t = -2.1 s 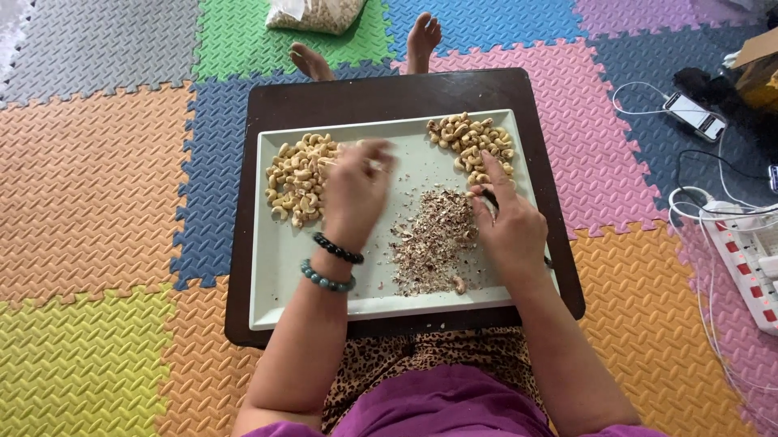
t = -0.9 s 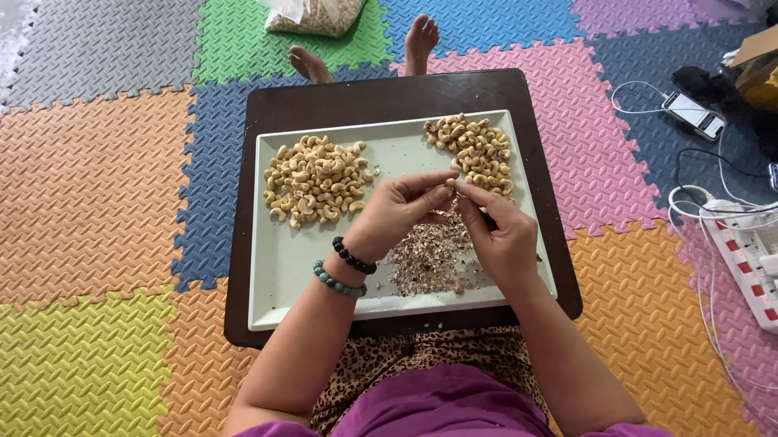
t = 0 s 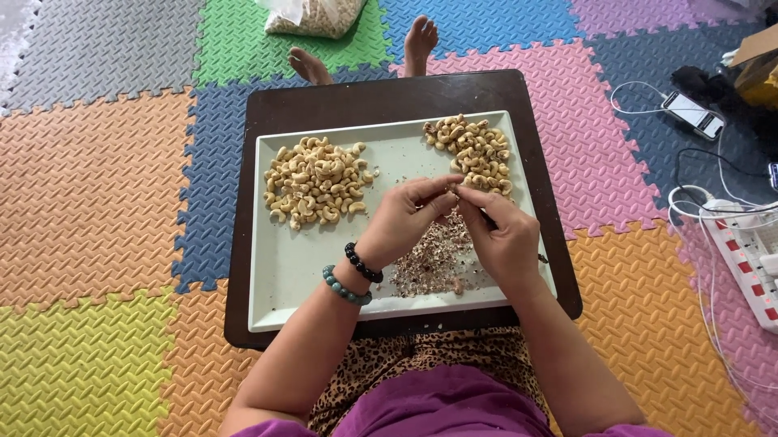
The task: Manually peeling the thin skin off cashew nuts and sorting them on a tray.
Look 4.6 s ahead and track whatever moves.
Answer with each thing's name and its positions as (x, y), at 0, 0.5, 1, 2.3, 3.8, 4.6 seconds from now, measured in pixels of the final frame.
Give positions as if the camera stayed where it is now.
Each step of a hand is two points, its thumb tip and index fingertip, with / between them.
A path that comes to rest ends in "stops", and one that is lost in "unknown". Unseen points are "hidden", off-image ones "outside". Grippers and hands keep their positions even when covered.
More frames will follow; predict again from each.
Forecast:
left hand: (452, 198)/(460, 176) (450, 196)/(455, 175) (448, 199)/(455, 188) (450, 203)/(454, 183) (451, 201)/(453, 190) (443, 190)/(453, 179)

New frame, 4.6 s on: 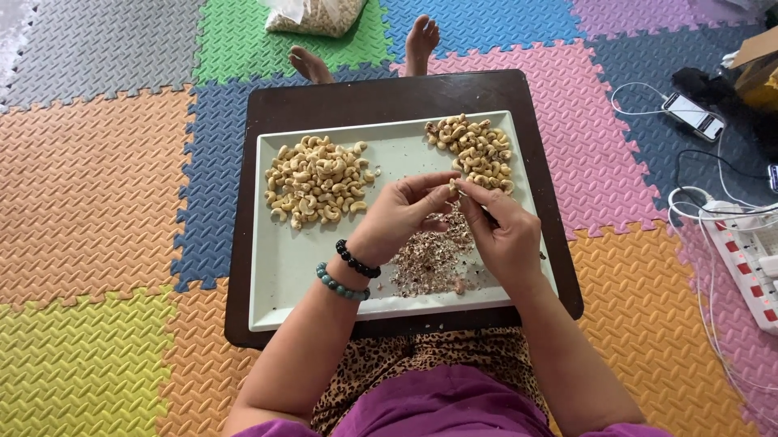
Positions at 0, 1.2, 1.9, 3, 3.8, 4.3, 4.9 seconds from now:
left hand: (446, 189)/(455, 178) (435, 191)/(440, 177) (394, 166)/(399, 155) (442, 188)/(446, 175) (449, 204)/(457, 187) stops
right hand: (461, 199)/(458, 184) (481, 188)/(486, 163) (492, 207)/(497, 164) (473, 198)/(468, 183) (458, 207)/(456, 189) (464, 203)/(459, 189) (464, 203)/(461, 191)

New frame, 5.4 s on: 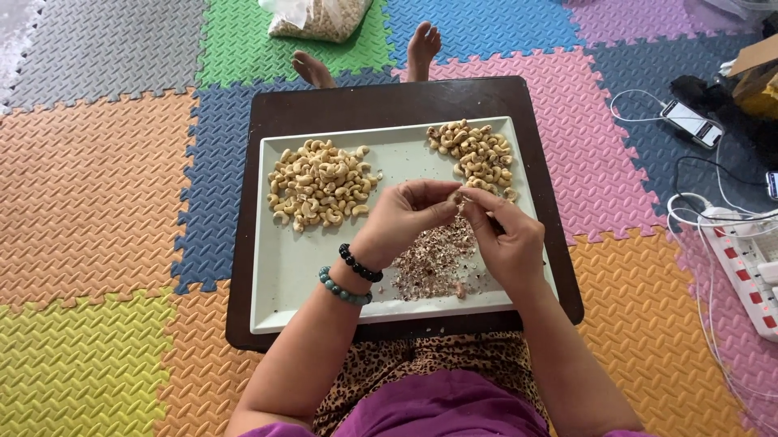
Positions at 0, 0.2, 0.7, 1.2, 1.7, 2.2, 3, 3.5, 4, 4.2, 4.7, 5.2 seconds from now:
small dark-handled peeling knife: (494, 223) (492, 226) (498, 220) (487, 224) (489, 222) (491, 221) (499, 220) (502, 217) (510, 199) (499, 203) (479, 212) (496, 219)
left hand: (455, 208)/(457, 190) (452, 206)/(458, 191) (452, 202)/(458, 187) (448, 201)/(454, 187) (448, 194)/(453, 194) (442, 188)/(448, 189) (445, 194)/(452, 184) (438, 180)/(449, 188) (359, 149)/(361, 153) (342, 159)/(333, 162) (455, 213)/(461, 198) (402, 159)/(412, 146)
right hand: (464, 204)/(462, 190) (462, 207)/(459, 191) (475, 198)/(469, 185) (463, 204)/(463, 188) (465, 204)/(458, 190) (467, 202)/(466, 183) (475, 197)/(470, 186) (479, 196)/(487, 171) (502, 195)/(519, 153) (491, 208)/(504, 158) (461, 210)/(468, 181) (473, 204)/(474, 182)

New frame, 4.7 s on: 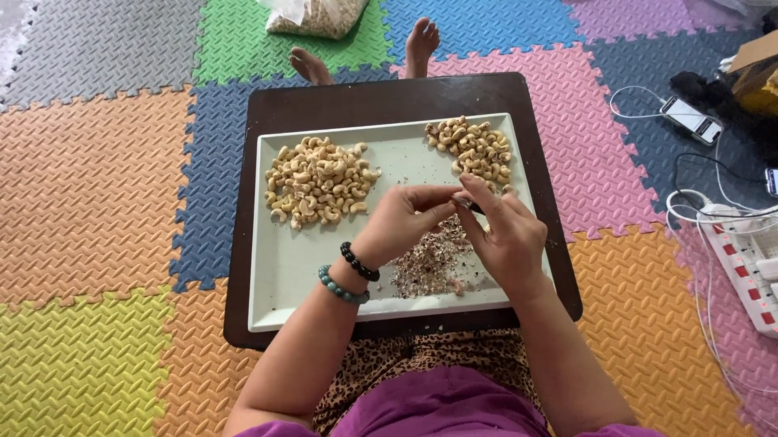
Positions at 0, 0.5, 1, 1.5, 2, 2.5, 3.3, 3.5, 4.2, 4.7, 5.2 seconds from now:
small dark-handled peeling knife: (477, 209) (494, 216) (491, 220) (493, 217) (491, 219) (489, 222) (490, 220) (488, 219) (492, 218) stops
cashew nut: (457, 202) (457, 195) (456, 187) (456, 188) (455, 188) (455, 192) (456, 190) stops
left hand: (453, 210)/(459, 195) (400, 156)/(410, 143) (451, 195)/(457, 181) (405, 195)/(407, 190) (449, 199)/(456, 181) (452, 199)/(455, 185) (455, 198)/(452, 182) (457, 200)/(454, 184) stops
right hand: (459, 207)/(466, 177) (471, 201)/(472, 179) (467, 203)/(465, 184) (471, 201)/(468, 182) (468, 203)/(469, 183) (465, 203)/(466, 184) (463, 201)/(464, 185) (464, 198)/(463, 184) (468, 195)/(467, 180) (473, 191)/(472, 175) (466, 189)/(466, 178)

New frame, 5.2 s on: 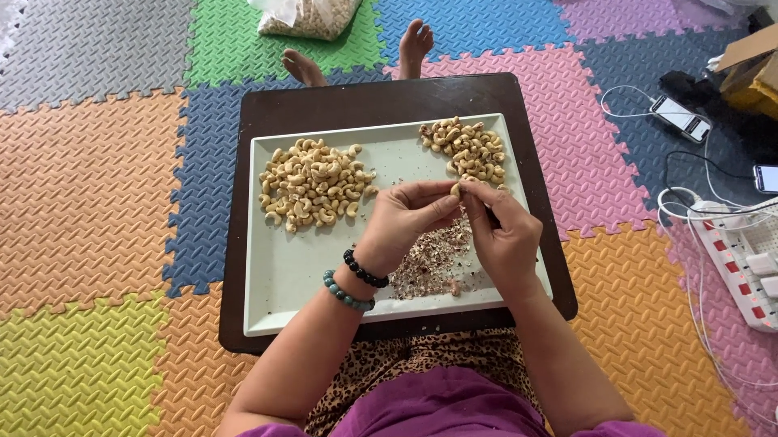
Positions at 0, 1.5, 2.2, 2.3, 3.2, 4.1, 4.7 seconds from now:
cashew nut: (456, 189) (446, 191) (447, 192) (447, 192) (447, 194) (445, 201) (456, 195)
left hand: (457, 201)/(455, 186) (436, 181)/(443, 178) (437, 186)/(442, 183) (436, 185)/(441, 184) (435, 186)/(440, 192) (438, 188)/(441, 202) (447, 194)/(451, 187)
right hand: (462, 192)/(462, 181) (455, 203)/(453, 191) (456, 206)/(456, 188) (456, 208)/(457, 190) (456, 206)/(455, 188) (461, 205)/(454, 197) (466, 200)/(464, 183)

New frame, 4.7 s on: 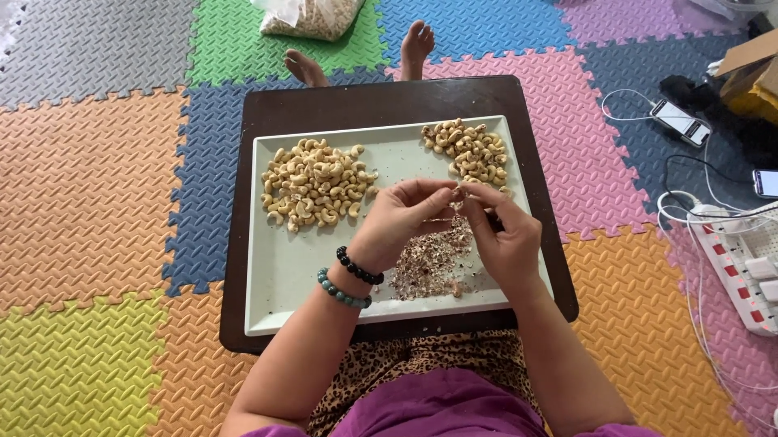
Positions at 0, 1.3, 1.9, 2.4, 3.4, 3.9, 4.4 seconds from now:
right hand: (467, 200)/(465, 183) (459, 199)/(456, 187) (462, 201)/(461, 184) (472, 194)/(469, 185) (460, 201)/(455, 188) (459, 202)/(458, 190) (456, 205)/(452, 194)

